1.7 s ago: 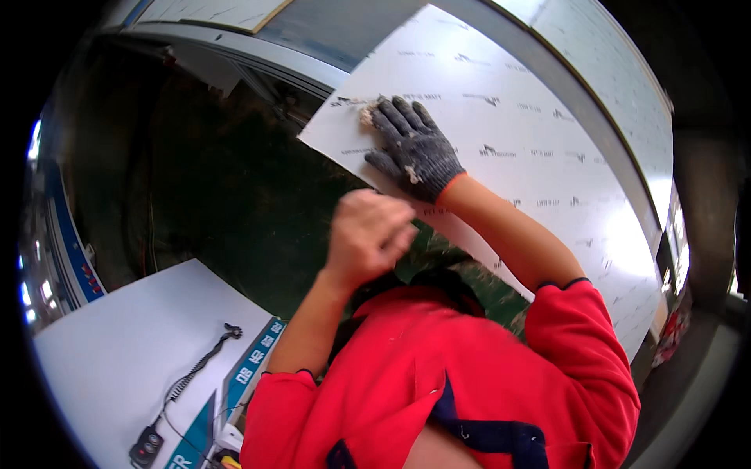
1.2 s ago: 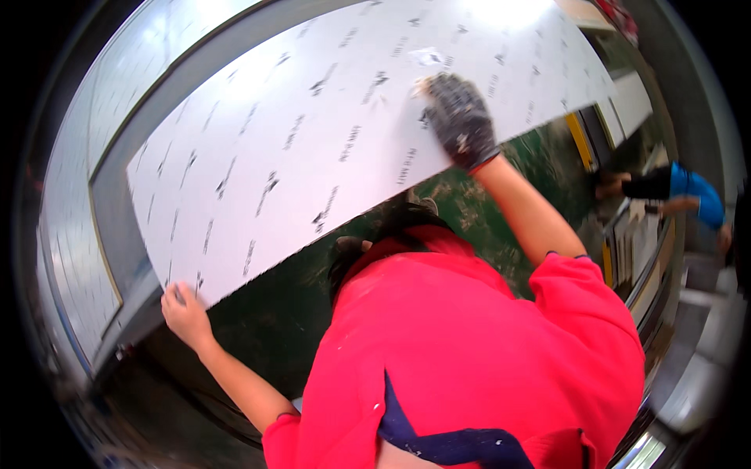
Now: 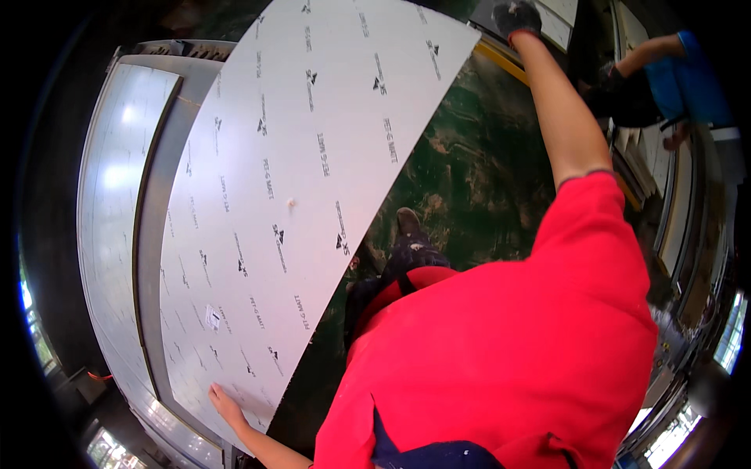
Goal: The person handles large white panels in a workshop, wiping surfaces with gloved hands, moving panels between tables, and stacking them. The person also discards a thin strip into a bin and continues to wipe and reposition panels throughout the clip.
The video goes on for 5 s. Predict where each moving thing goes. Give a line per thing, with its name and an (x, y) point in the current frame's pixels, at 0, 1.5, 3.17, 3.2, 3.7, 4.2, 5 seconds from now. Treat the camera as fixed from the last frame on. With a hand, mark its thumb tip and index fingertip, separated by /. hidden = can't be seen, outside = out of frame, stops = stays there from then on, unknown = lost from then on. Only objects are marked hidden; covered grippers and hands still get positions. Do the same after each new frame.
large white panel with printed film: (287, 199) (241, 407) outside outside (231, 459) (296, 454) outside
left hand: (214, 388)/(213, 388) (270, 443)/(267, 432) outside outside outside outside outside
right hand: outside (177, 323)/(174, 305) (182, 406)/(190, 400) (179, 406)/(186, 399) (114, 379)/(121, 367) unknown

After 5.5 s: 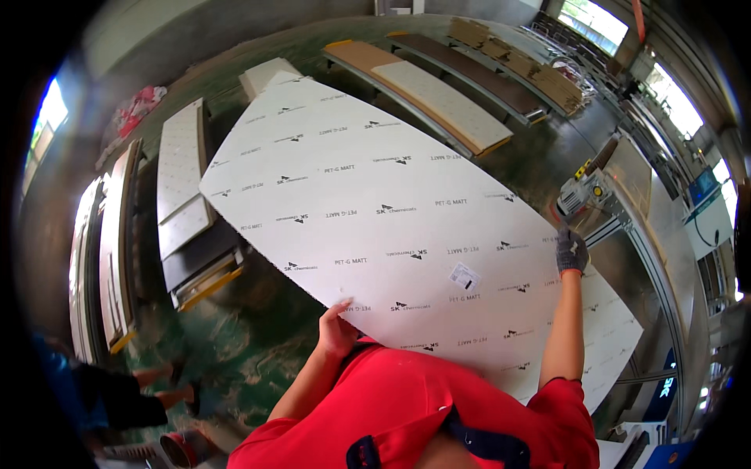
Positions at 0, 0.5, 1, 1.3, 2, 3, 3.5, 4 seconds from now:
large white panel with printed film: (417, 229) (479, 184) (496, 165) (502, 156) (494, 177) (458, 162) (447, 173) (449, 179)
left hand: (344, 300)/(359, 292) (408, 240)/(423, 238) (431, 196)/(443, 212) (436, 184)/(446, 202) (431, 193)/(439, 205) (398, 195)/(410, 205) (385, 211)/(397, 220) (393, 210)/(404, 219)
right hand: (562, 223)/(562, 236) (624, 249)/(622, 260) (626, 242)/(627, 252) (629, 227)/(628, 242) (610, 224)/(610, 237) (561, 180)/(564, 191) (547, 195)/(547, 206) (551, 201)/(554, 213)

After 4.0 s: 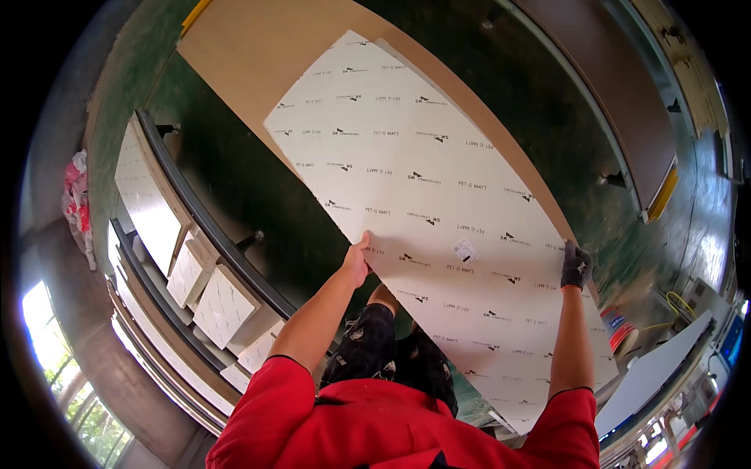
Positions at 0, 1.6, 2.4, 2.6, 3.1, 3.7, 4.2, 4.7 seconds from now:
large white panel with printed film: (434, 217) (411, 188) stops
left hand: (366, 234)/(380, 241) (385, 197)/(374, 162) (387, 206)/(383, 175) (381, 197)/(369, 167) (407, 241)/(396, 213) (377, 295)/(375, 287) (362, 295)/(368, 291) (333, 267)/(338, 267)
right hand: (567, 240)/(567, 249) (366, 104)/(365, 78) (392, 84)/(403, 59) (296, 189)/(296, 169) (337, 172)/(327, 151) (418, 250)/(395, 244) (379, 228)/(361, 204) (505, 361)/(506, 362)

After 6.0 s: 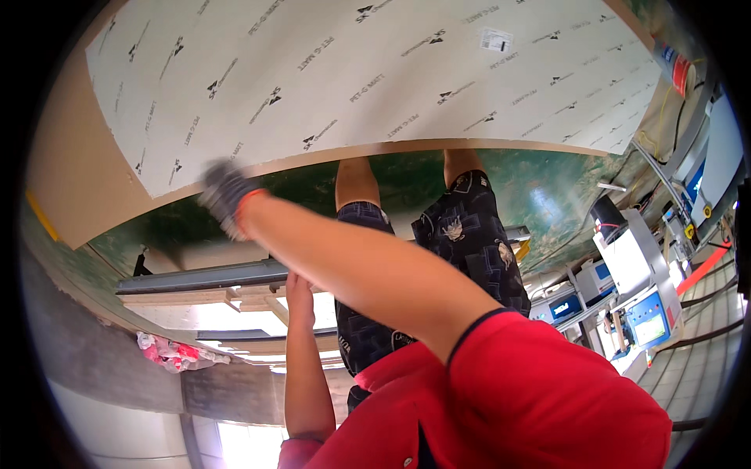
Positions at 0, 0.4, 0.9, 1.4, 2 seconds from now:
left hand: (304, 264)/(307, 258) (320, 262)/(326, 256) (325, 258)/(330, 253) (323, 262)/(329, 257) (330, 263)/(336, 258)
right hand: (220, 175)/(216, 178) (353, 159)/(347, 153) (445, 149)/(455, 151) (319, 152)/(277, 121) (445, 138)/(416, 104)

